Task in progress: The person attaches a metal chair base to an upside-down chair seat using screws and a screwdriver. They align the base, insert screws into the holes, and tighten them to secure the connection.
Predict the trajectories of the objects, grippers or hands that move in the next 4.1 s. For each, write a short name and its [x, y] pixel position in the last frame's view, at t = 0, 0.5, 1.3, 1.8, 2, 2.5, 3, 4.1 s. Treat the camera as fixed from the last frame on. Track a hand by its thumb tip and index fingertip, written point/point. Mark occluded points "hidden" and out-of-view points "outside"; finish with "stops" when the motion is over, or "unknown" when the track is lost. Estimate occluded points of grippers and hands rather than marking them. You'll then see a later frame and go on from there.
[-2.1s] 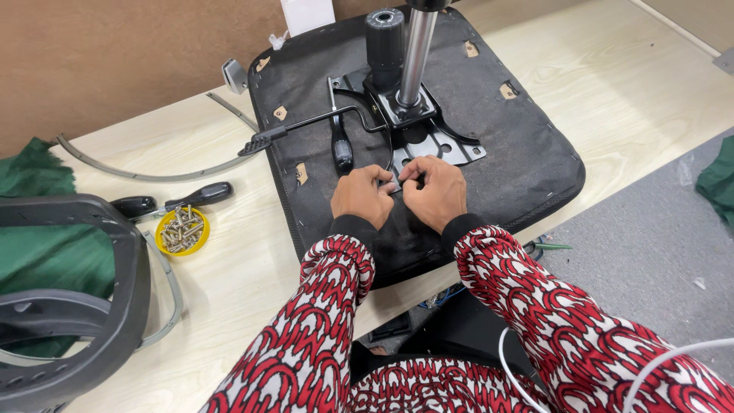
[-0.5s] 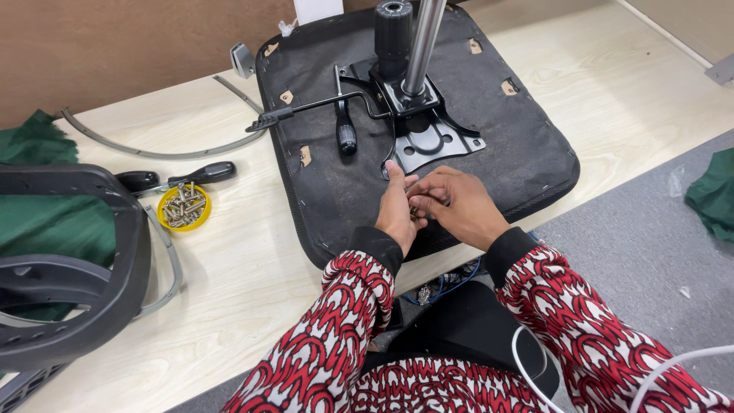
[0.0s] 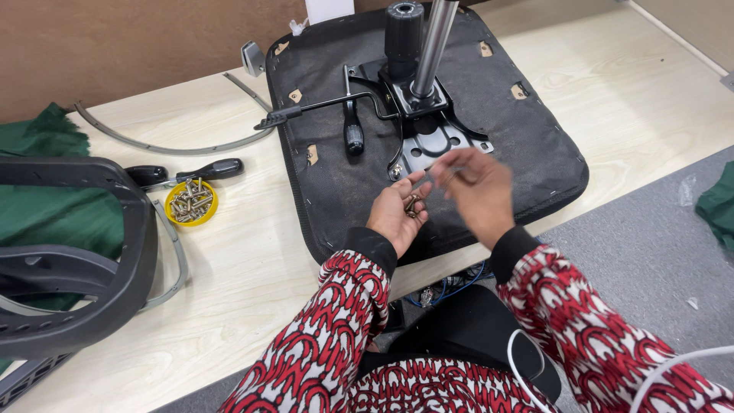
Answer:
small metal screw: [437, 174] [488, 147] stops
left hand: [405, 184]/[420, 176] [394, 189]/[403, 184] [394, 179]/[387, 170] [390, 180]/[385, 173] [387, 181]/[387, 177] [383, 180]/[383, 177] [416, 181]/[430, 176] [378, 174]/[388, 156]
right hand: [437, 170]/[442, 163] [492, 146]/[497, 137] [488, 146]/[490, 148] [496, 152]/[490, 153] [497, 154]/[493, 140] [503, 160]/[488, 151] [452, 188]/[445, 183] [384, 191]/[381, 178]

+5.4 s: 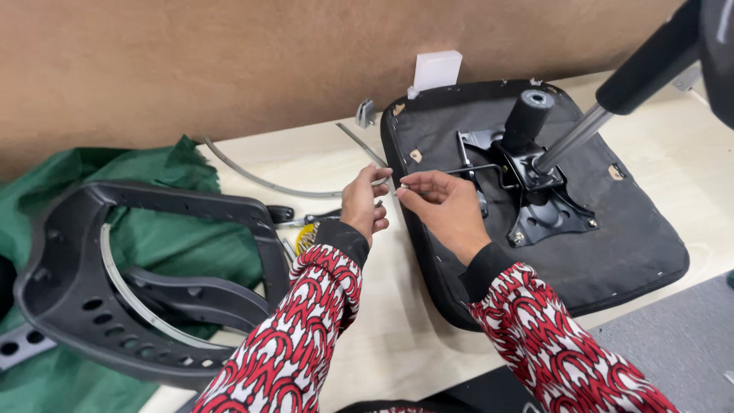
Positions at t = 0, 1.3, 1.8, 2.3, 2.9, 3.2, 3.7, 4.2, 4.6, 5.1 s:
small metal screw: [401, 188] [464, 131] stops
small metal screw: [377, 204] hidden hidden hidden hidden hidden hidden hidden hidden [457, 168]
left hand: [371, 166]/[390, 173] [438, 176]/[435, 173] [442, 176]/[435, 174] [441, 175]/[433, 172] [442, 177]/[433, 174] [444, 178]/[433, 173] [457, 159]/[444, 148] [441, 152]/[444, 145] [429, 158]/[441, 143] [457, 168]/[448, 163]
right hand: [403, 193]/[405, 184] [466, 133]/[469, 127] [462, 132]/[464, 129] [457, 128]/[471, 135] [458, 130]/[466, 133] [456, 129]/[476, 131] [453, 129]/[465, 134] [459, 130]/[472, 136] [470, 133]/[474, 124] [442, 196]/[448, 183]

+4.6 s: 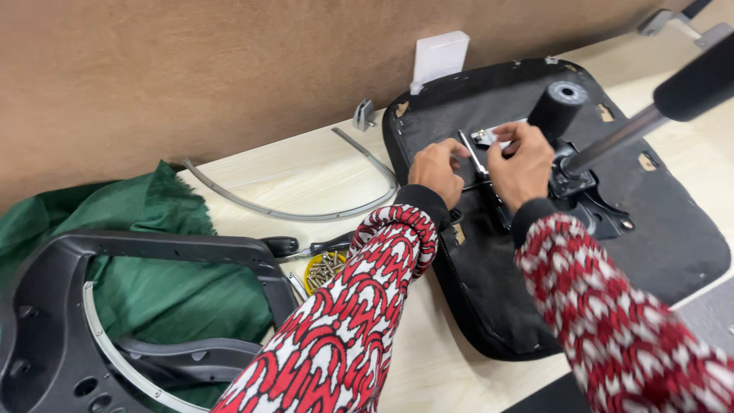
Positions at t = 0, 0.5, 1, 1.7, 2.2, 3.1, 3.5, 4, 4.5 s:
small metal screw: hidden [489, 193] [522, 222] [656, 328] [733, 375] outside outside outside outside
left hand: [450, 175]/[463, 157] [488, 193]/[478, 188] [528, 221]/[512, 219] [668, 328]/[644, 313] outside/[724, 357] outside outside outside outside
right hand: [497, 144]/[500, 134] [474, 228]/[478, 210] [514, 238]/[507, 226] [647, 341]/[632, 320] [728, 384]/[714, 355] outside outside outside outside

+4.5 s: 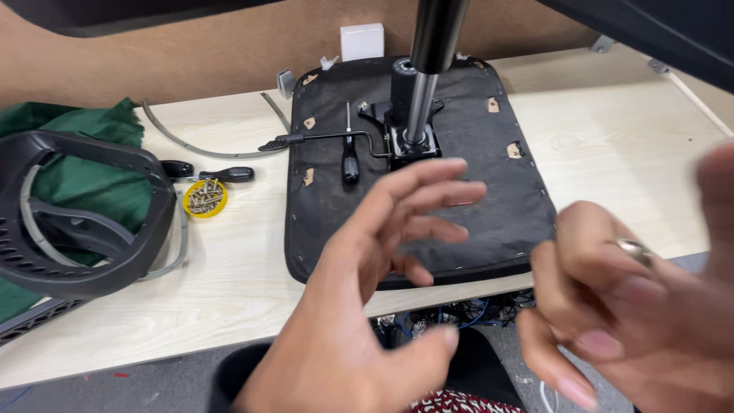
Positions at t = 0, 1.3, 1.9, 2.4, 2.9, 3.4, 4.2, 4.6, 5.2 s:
small metal screw: [633, 250] hidden hidden [544, 216] hidden hidden hidden [549, 255] [545, 243]
left hand: [446, 354]/[446, 180] [366, 63]/[324, 10] [420, 217]/[390, 61] [408, 267]/[387, 175] outside/[542, 172] outside/[581, 85] [383, 287]/[362, 243] [422, 290]/[403, 247] [461, 278]/[442, 245]
right hand: outside/[682, 171] [603, 218]/[545, 172] [569, 233]/[527, 187] [536, 300]/[499, 209] [693, 330]/[609, 225] outside/[698, 228] [526, 239]/[510, 236] [533, 258]/[528, 243] [547, 244]/[544, 234]

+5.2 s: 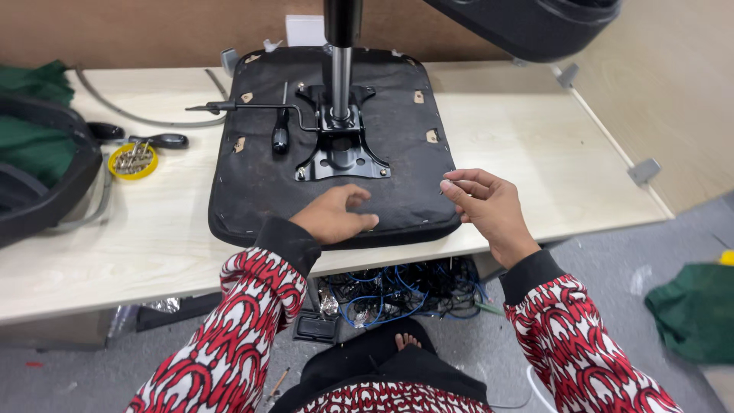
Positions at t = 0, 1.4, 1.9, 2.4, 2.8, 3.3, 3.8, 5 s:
small metal screw: [445, 188] [486, 107] [482, 107] [454, 79] [427, 79] [386, 74] [379, 83] [372, 87]
left hand: [374, 221]/[365, 197] [454, 159]/[426, 155] [458, 156]/[435, 150] [443, 116]/[418, 101] [420, 110]/[396, 97] [398, 124]/[368, 96] stops
right hand: [445, 188]/[446, 182] [487, 113]/[482, 107] [484, 111]/[477, 106] [457, 80]/[457, 80] [430, 79]/[428, 76] [391, 73]/[389, 69] [382, 83]/[381, 79] [373, 85]/[382, 85]

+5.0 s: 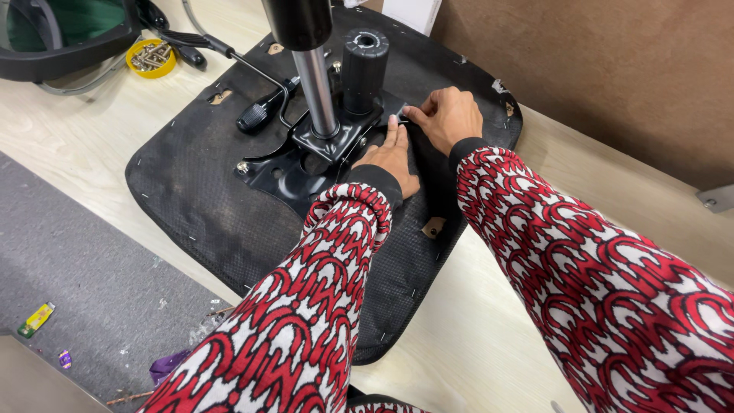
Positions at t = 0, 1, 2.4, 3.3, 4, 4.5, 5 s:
left hand: [410, 181]/[399, 125] [411, 182]/[400, 128] [397, 181]/[398, 150] [241, 239]/[244, 234] [117, 277]/[117, 276] [151, 224]/[149, 214] [198, 167]/[194, 152]
right hand: [407, 110]/[427, 115] [405, 112]/[429, 111] [430, 197]/[431, 196] [351, 233]/[359, 227] [228, 303]/[229, 285] [217, 255]/[211, 241] [212, 226]/[213, 212]

